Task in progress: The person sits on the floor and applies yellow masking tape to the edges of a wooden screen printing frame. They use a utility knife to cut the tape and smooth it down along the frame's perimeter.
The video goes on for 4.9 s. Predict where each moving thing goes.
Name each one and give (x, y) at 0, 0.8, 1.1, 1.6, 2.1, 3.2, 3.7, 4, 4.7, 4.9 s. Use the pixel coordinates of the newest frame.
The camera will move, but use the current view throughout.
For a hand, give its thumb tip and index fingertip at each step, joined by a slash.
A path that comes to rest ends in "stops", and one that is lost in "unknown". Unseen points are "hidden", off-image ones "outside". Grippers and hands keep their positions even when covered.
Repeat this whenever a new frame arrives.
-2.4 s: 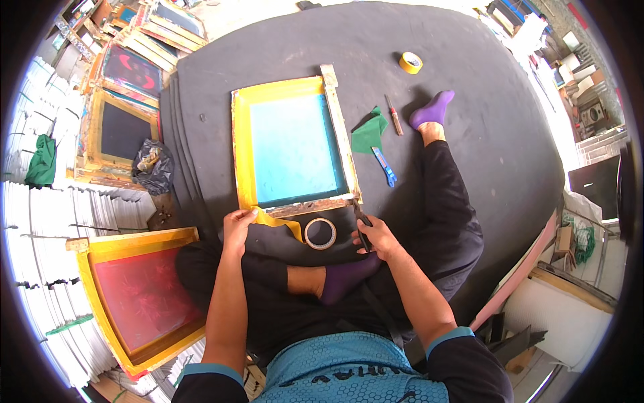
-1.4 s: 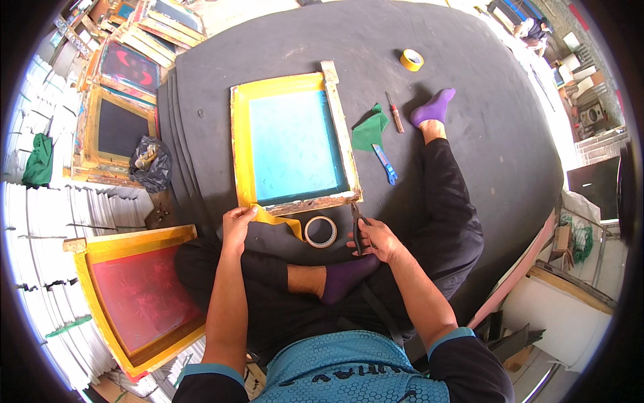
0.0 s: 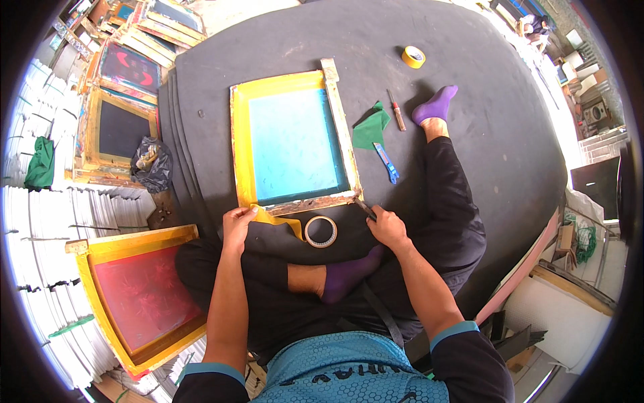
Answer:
black-handled pliers: (368, 211) (265, 180) (237, 172) (241, 169) (245, 173) (255, 182) (249, 179) (296, 171) (372, 203) (370, 212)
left hand: (256, 208)/(256, 213) (261, 209)/(260, 212) (261, 207)/(261, 210) (262, 208)/(261, 210) (258, 206)/(256, 207) (237, 192)/(231, 184) (223, 185)/(222, 187) (238, 201)/(235, 199) (236, 182)/(230, 183) (304, 194)/(300, 189)
right hand: (368, 220)/(375, 215) (267, 190)/(276, 186) (239, 181)/(256, 179) (259, 175)/(259, 171) (264, 175)/(260, 170) (266, 189)/(267, 182) (257, 188)/(262, 181) (296, 182)/(301, 178) (369, 211)/(372, 207) (367, 219)/(372, 215)

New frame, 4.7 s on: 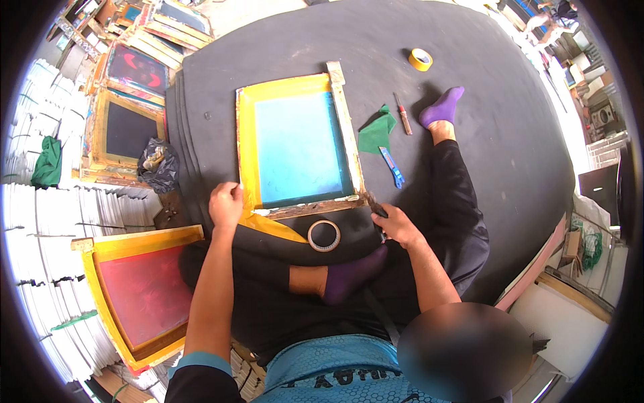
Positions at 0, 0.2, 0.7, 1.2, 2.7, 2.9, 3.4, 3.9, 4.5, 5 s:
black-handled pliers: (376, 208) (375, 217) (373, 212) (369, 211) (369, 210) (370, 210) (370, 207) (309, 210) (277, 205) (387, 188)
left hand: (241, 185)/(235, 186) (309, 198)/(304, 193) (359, 234)/(356, 205) (360, 234)/(357, 205) (360, 235)/(357, 210) (359, 234)/(358, 209) (353, 213)/(350, 199) (297, 201)/(299, 200) (236, 190)/(233, 193) (339, 217)/(329, 190)
right hand: (373, 216)/(377, 212) (371, 224)/(377, 220) (373, 223)/(379, 219) (371, 223)/(377, 220) (382, 218)/(382, 217) (380, 219)/(383, 216) (372, 216)/(377, 209) (317, 218)/(323, 209) (284, 214)/(287, 209) (382, 191)/(381, 184)

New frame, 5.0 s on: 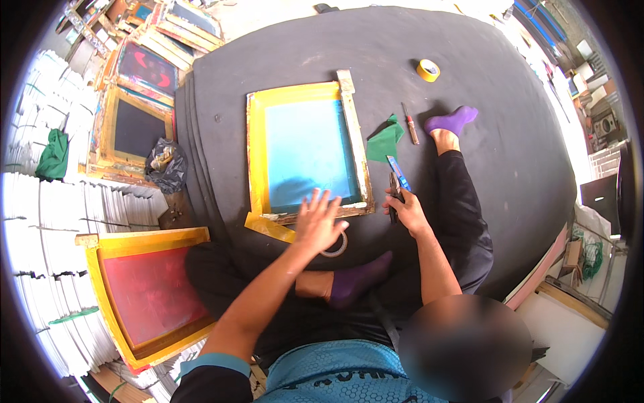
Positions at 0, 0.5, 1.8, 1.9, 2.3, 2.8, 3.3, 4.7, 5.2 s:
left hand: (345, 223)/(336, 196) (365, 237)/(366, 207) (274, 216)/(267, 205) (251, 212)/(248, 203) (238, 218)/(237, 211) (235, 204)/(235, 200) (240, 204)/(239, 200) (162, 170)/(162, 174) (265, 203)/(259, 200)
right hand: (387, 198)/(386, 192) (383, 206)/(384, 200) (387, 201)/(399, 193) (382, 201)/(393, 189) (366, 213)/(363, 199) (311, 205)/(310, 200) (250, 211)/(250, 209) (175, 161)/(173, 157) (275, 185)/(277, 181)

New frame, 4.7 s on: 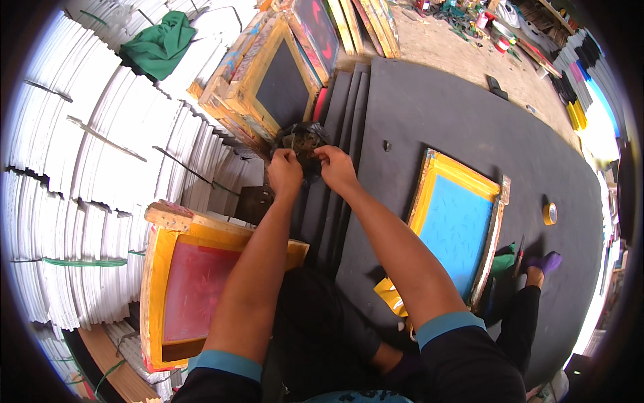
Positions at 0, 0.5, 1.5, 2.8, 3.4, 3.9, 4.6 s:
yellow tape roll: (411, 328) (411, 328) (460, 322) (432, 314) (499, 314) (499, 313) (487, 305)
left hand: (294, 152)/(290, 156) (387, 261)/(377, 250) (386, 264)/(380, 264) (451, 290)/(447, 287) (420, 266)/(416, 269) (391, 272)/(384, 277) (389, 273)/(380, 268)
right hand: (319, 157)/(317, 150) (420, 262)/(421, 257) (444, 332)/(450, 328) (427, 312)/(442, 300) (487, 313)/(495, 299) (486, 312)/(494, 300) (472, 300)/(481, 297)

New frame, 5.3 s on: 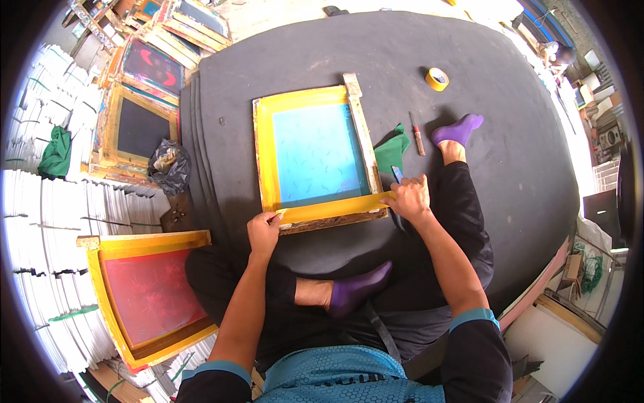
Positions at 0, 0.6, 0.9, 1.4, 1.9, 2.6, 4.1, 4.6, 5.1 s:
yellow tape roll: (399, 195) (399, 187) (399, 187) (399, 187) (399, 187) (399, 187) (399, 187) (395, 187) (409, 141)
blue utility knife: (397, 175) (397, 175) (397, 175) (414, 189) (425, 197) (382, 212) (386, 219) (407, 180) (405, 138)
right hand: (384, 201)/(397, 193) (363, 222)/(378, 191) (366, 224)/(377, 193) (409, 196)/(413, 190) (419, 202)/(425, 197) (384, 219)/(385, 203) (385, 237)/(388, 210) (392, 182)/(401, 185) (399, 147)/(405, 149)

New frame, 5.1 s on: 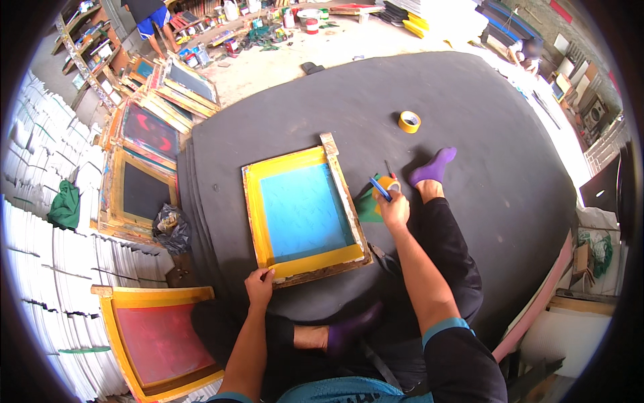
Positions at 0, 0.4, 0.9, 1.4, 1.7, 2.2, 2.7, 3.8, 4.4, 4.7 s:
yellow tape roll: (387, 188) (367, 174) (362, 167) stops
blue utility knife: (380, 188) (361, 184) (373, 217) stops
left hand: (273, 270)/(268, 270) (270, 272)/(268, 274) (272, 262)/(269, 260) (261, 255)/(260, 252) (270, 266)/(266, 265) (274, 273)/(273, 275) (268, 268)/(263, 267) (268, 270)/(260, 261) (267, 275)/(265, 271) (269, 279)/(269, 279)
right hand: (379, 196)/(386, 196) (367, 191)/(373, 185) (345, 250)/(343, 238) (360, 240)/(361, 234) (364, 245)/(367, 244) (364, 263)/(369, 261) (364, 251)/(365, 249) (360, 255)/(364, 250) (358, 261)/(359, 258) (358, 262)/(358, 260)

